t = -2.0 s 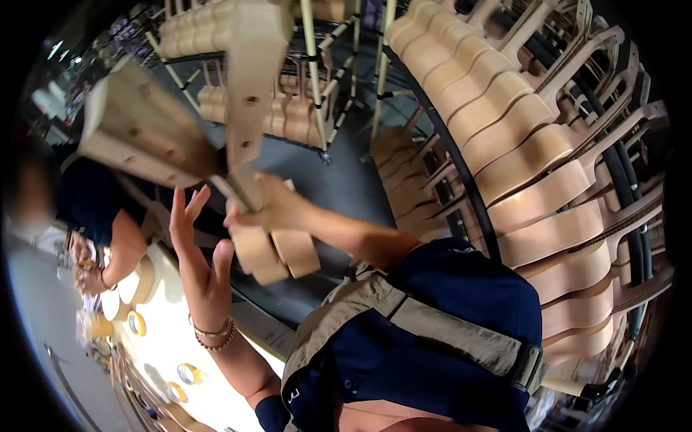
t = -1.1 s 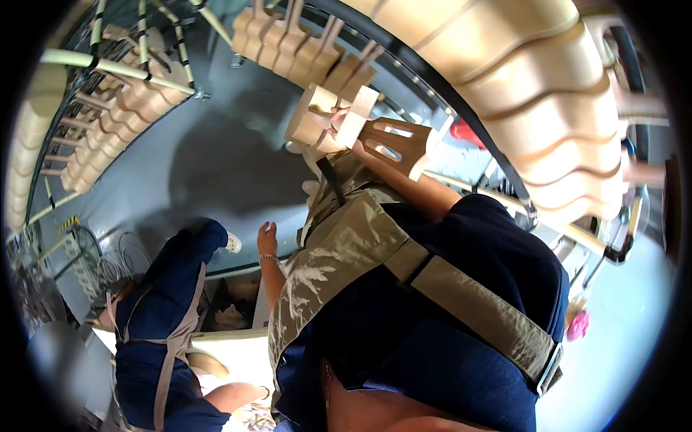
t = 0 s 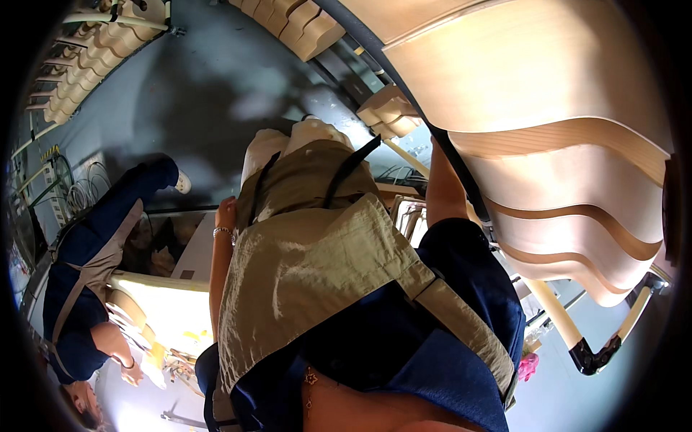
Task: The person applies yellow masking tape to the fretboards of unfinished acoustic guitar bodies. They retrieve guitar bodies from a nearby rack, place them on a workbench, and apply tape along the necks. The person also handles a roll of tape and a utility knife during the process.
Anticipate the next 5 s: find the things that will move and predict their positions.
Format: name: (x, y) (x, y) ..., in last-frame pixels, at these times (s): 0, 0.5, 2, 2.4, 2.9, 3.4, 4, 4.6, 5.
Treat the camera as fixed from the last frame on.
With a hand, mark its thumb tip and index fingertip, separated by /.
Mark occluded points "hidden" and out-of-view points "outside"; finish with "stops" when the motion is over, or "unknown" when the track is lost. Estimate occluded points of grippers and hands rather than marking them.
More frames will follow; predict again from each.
small pale guitar with dark fretboard: hidden hidden (228, 374) (226, 371) (274, 344) (288, 297) (276, 307) stops
small wood-grain guitar with dark fretboard: hidden hidden (214, 388) (213, 392) (246, 389) (280, 330) stops
roll of yellow masking tape: hidden hidden (176, 316) (176, 316) (176, 316) (176, 316) (181, 320) (187, 300) (158, 293)
left hand: (233, 199)/(233, 197) (238, 209)/(235, 208) (200, 367)/(198, 360) (198, 366)/(194, 367) (247, 342)/(247, 339) (266, 298)/(265, 295) (249, 301)/(244, 294) (227, 309)/(227, 307) (301, 311)/(306, 310)
right hand: (418, 106)/(424, 103) (411, 104)/(414, 104) (154, 355)/(153, 364) (166, 362)/(170, 376) (186, 354)/(193, 370) (228, 317)/(231, 326) (180, 324)/(181, 324) (163, 306)/(169, 309) (175, 294)/(157, 306)

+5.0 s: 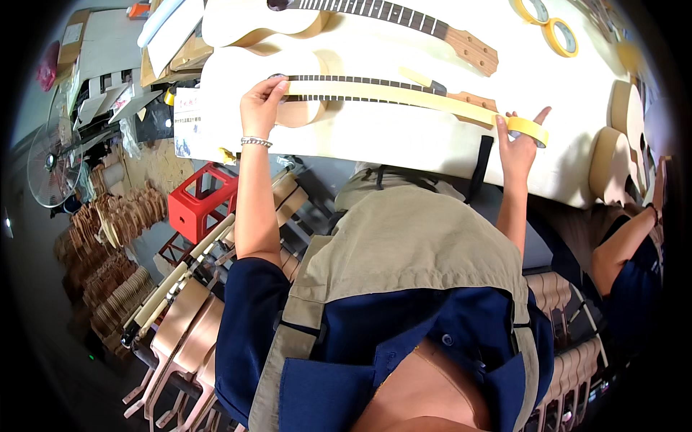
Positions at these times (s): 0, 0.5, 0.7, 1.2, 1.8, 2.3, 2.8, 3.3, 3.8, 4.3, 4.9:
roll of yellow masking tape: (527, 131) (521, 126) (518, 126) (509, 127) (506, 130) (500, 165) (492, 129) (523, 131) (513, 122) (504, 122) (502, 122)
yellow-handled utility knife: (422, 80) (422, 80) (422, 80) (422, 96) (421, 113) (423, 115) (421, 124) (419, 133) (419, 133) (419, 133) (429, 112)
left hand: (286, 85)/(281, 79) (285, 80)/(253, 69) (304, 96)/(289, 71) (453, 116)/(463, 92) (432, 117)/(424, 84) (433, 112)/(429, 90) (440, 123)/(432, 100) (288, 88)/(280, 87) (279, 85)/(248, 71) (428, 139)/(423, 96) (438, 108)/(429, 86)
right hand: (500, 118)/(545, 110) (500, 111)/(539, 112) (495, 113)/(536, 110) (487, 110)/(528, 104) (484, 114)/(519, 108) (468, 152)/(461, 147) (479, 128)/(504, 104) (493, 112)/(527, 93) (489, 108)/(533, 104) (478, 105)/(520, 99) (476, 105)/(500, 96)

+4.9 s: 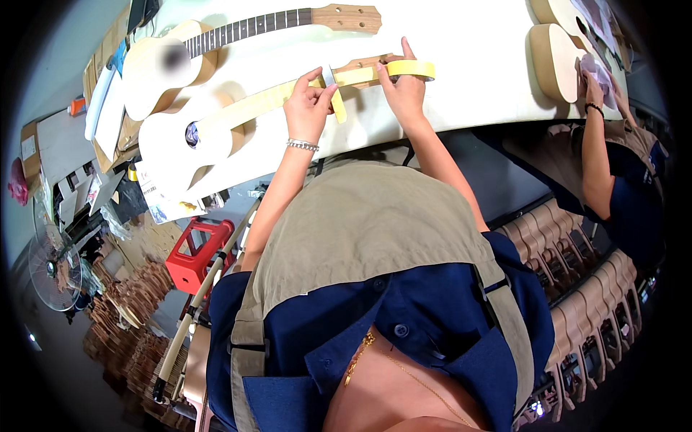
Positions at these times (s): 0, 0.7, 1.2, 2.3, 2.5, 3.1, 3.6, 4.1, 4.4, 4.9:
roll of yellow masking tape: (412, 70) (386, 39) (444, 30) (395, 24) (392, 23) (389, 27) (369, 20) (404, 27) (384, 11) (389, 22)
yellow-handled utility knife: (334, 95) (285, 73) (281, 77) (281, 77) (288, 66) (311, 34) (312, 36) (297, 72) stops
left hand: (337, 87)/(322, 72) (294, 65)/(284, 55) (201, 57)/(201, 63) (285, 54)/(265, 19) (327, 80)/(330, 56) (319, 31)/(308, 16) (311, 45)/(308, 24) (224, 51)/(223, 52) (195, 62)/(191, 63) (190, 60)/(183, 63)
right hand: (378, 66)/(399, 47) (361, 38)/(384, 11) (470, 20)/(462, 4) (358, 19)/outside (356, 18)/outside (354, 22)/outside (321, 23)/(324, 17) (432, 17)/outside (361, 1)/outside (353, 14)/outside

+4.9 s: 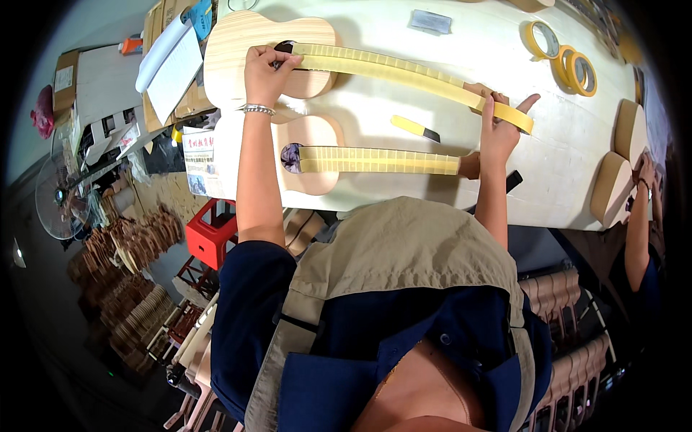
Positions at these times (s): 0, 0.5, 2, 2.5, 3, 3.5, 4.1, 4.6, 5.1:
roll of yellow masking tape: (510, 117) (507, 113) (499, 55) (498, 64) stops
yellow-handled utility knife: (415, 129) (415, 129) (447, 95) (428, 127) (428, 127) (428, 127) (428, 127) (428, 127) hidden
small gray sanding pad: (430, 22) (430, 22) (430, 22) (433, 21) (303, 48) (359, 26) (358, 128) (312, 153) (374, 121)
left hand: (299, 59)/(289, 58) (322, 82)/(303, 47) (445, 107)/(445, 85) (328, 49)/(306, 18) (277, 49)/(255, 28) (288, 56)/(288, 51) (267, 68)/(273, 63) (262, 154)/(269, 147) (302, 144)/(303, 143)
right hand: (488, 99)/(533, 99) (482, 94)/(528, 91) (470, 72)/(487, 58) (438, 33)/(438, 21) (312, 65)/(301, 55) (369, 19)/(364, 29) (355, 133)/(348, 118) (330, 169)/(312, 159) (383, 126)/(371, 115)

